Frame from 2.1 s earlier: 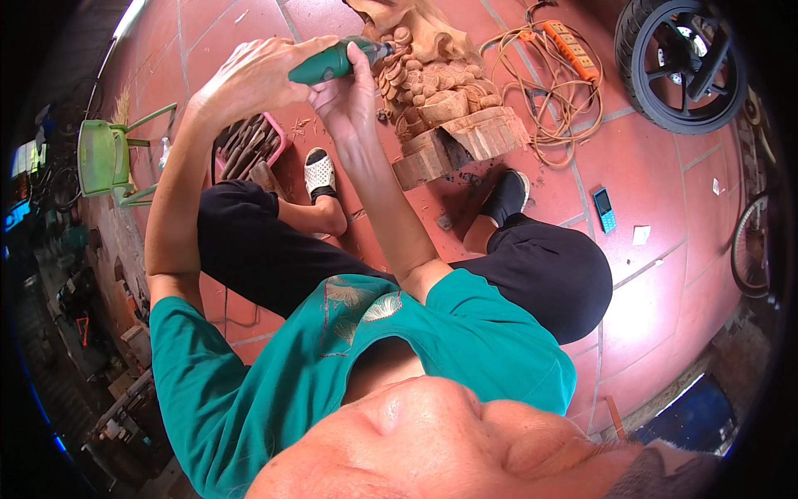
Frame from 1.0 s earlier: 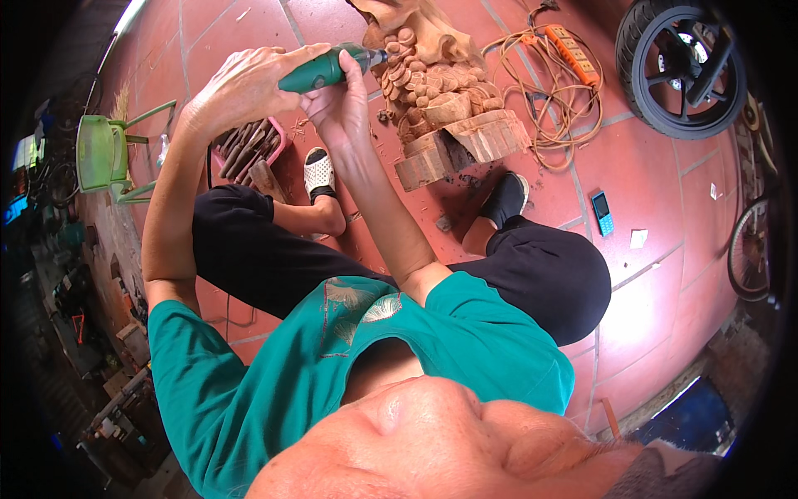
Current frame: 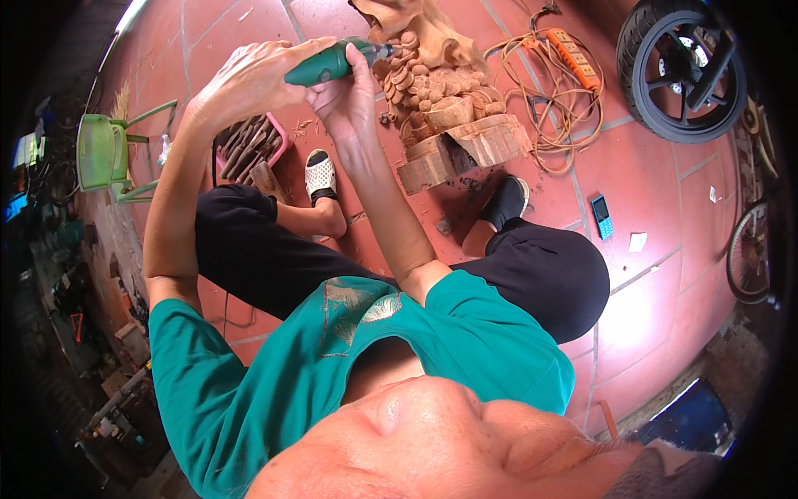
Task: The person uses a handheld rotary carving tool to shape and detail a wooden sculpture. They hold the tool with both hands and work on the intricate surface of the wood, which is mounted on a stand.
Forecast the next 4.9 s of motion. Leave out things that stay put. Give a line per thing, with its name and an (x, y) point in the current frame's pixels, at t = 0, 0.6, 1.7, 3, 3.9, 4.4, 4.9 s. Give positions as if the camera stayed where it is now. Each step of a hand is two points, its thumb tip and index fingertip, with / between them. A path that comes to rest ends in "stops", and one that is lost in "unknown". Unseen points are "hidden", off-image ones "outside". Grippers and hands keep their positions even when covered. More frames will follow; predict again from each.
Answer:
left hand: (296, 83)/(333, 36) (305, 78)/(342, 34) (294, 82)/(334, 33) (304, 70)/(345, 23) (293, 79)/(330, 32) stops

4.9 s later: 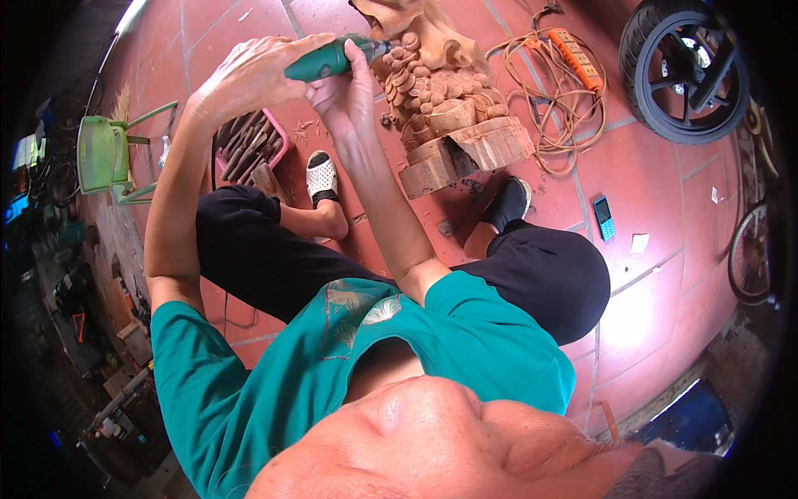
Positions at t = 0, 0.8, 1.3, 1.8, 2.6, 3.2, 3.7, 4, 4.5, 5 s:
green rotary carving tool: (330, 60) (354, 55) (365, 53) (359, 60) (356, 64) (365, 63) (361, 64) (365, 59) (366, 61) (345, 65)
left hand: (294, 83)/(333, 32) (312, 74)/(351, 29) (330, 69)/(360, 33) (321, 71)/(352, 39) (312, 79)/(357, 37) (328, 79)/(360, 45) (324, 79)/(359, 48) (324, 77)/(368, 34) (329, 78)/(368, 38) (312, 79)/(347, 50)
right hand: (351, 42)/(327, 40) (379, 37)/(352, 37) (387, 39)/(365, 33) (381, 45)/(357, 37) (378, 45)/(356, 42) (386, 48)/(363, 43) (383, 48)/(356, 41) (386, 45)/(360, 39) (390, 46)/(363, 39) (371, 49)/(344, 42)

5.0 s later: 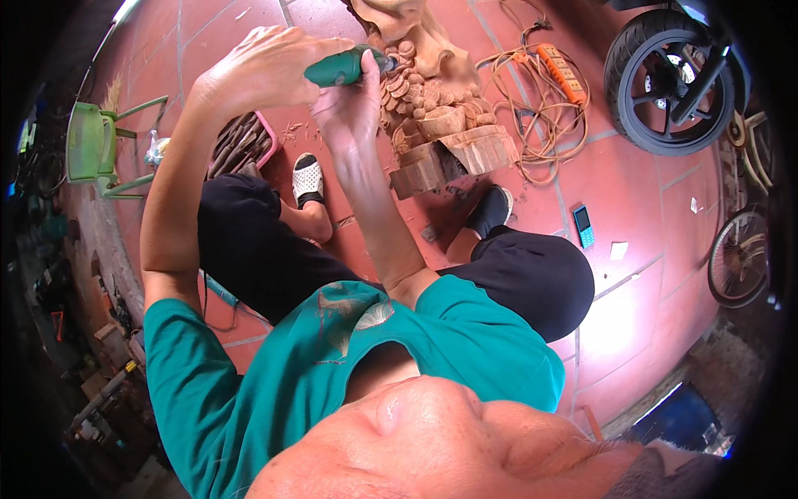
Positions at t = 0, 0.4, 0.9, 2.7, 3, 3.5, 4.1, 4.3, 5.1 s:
green rotary carving tool: (345, 67) (345, 66) (348, 67) (333, 83) (330, 84) (325, 93) (321, 95) (323, 91) (328, 91)
left hand: (314, 77)/(350, 53) (309, 79)/(353, 45) (308, 77)/(357, 42) (301, 101)/(338, 62) (297, 101)/(332, 63) (291, 111)/(327, 70) (289, 116)/(319, 72) (290, 112)/(320, 66) (291, 106)/(321, 71)
right hand: (370, 54)/(345, 45) (371, 53)/(343, 44) (375, 53)/(348, 45) (359, 67)/(332, 62) (354, 63)/(330, 61) (346, 73)/(324, 72) (341, 75)/(317, 74) (344, 71)/(321, 70) (349, 72)/(327, 67)

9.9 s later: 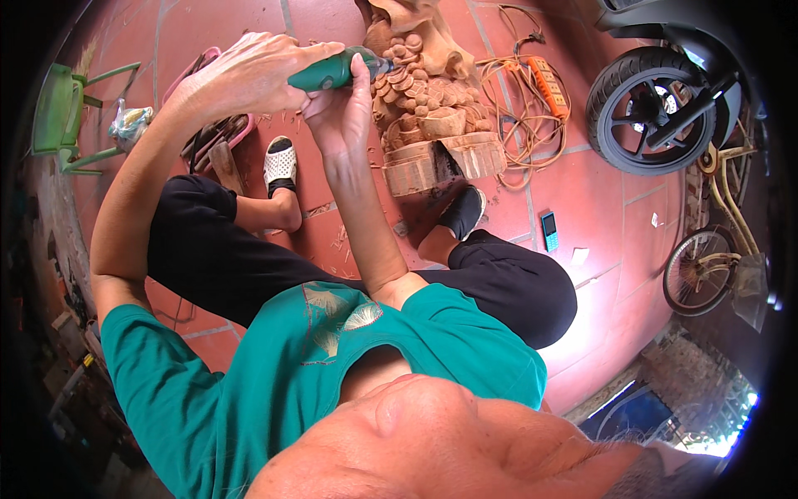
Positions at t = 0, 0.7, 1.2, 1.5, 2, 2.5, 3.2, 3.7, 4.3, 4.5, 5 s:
green rotary carving tool: (334, 71) (337, 73) (341, 73) (342, 71) (340, 72) (340, 69) (353, 59) (356, 58) (360, 53) stops
left hand: (296, 83)/(328, 54) (296, 89)/(341, 51) (303, 89)/(346, 51) (306, 86)/(346, 47) (301, 87)/(343, 51) (303, 83)/(344, 49) (315, 72)/(360, 35) (316, 68)/(366, 33) (320, 62)/(362, 32) stops
right hand: (359, 55)/(335, 44) (361, 56)/(337, 45) (368, 57)/(341, 45) (371, 56)/(340, 45) (366, 58)/(341, 45) (368, 54)/(341, 43) (382, 45)/(353, 38) (384, 48)/(358, 40) (389, 43)/(361, 31) stops

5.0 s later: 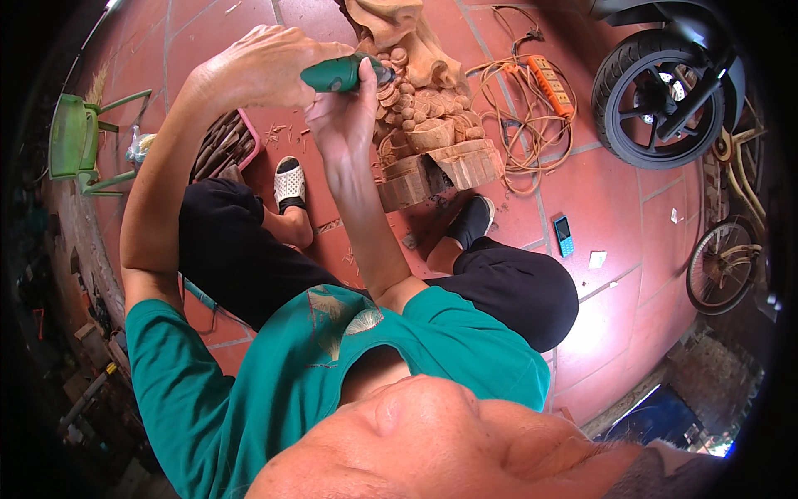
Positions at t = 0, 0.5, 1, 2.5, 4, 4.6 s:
left hand: (302, 90)/(343, 52) (302, 97)/(352, 53) (298, 90)/(347, 54) (299, 94)/(354, 52) (299, 95)/(350, 50) (296, 107)/(350, 59)

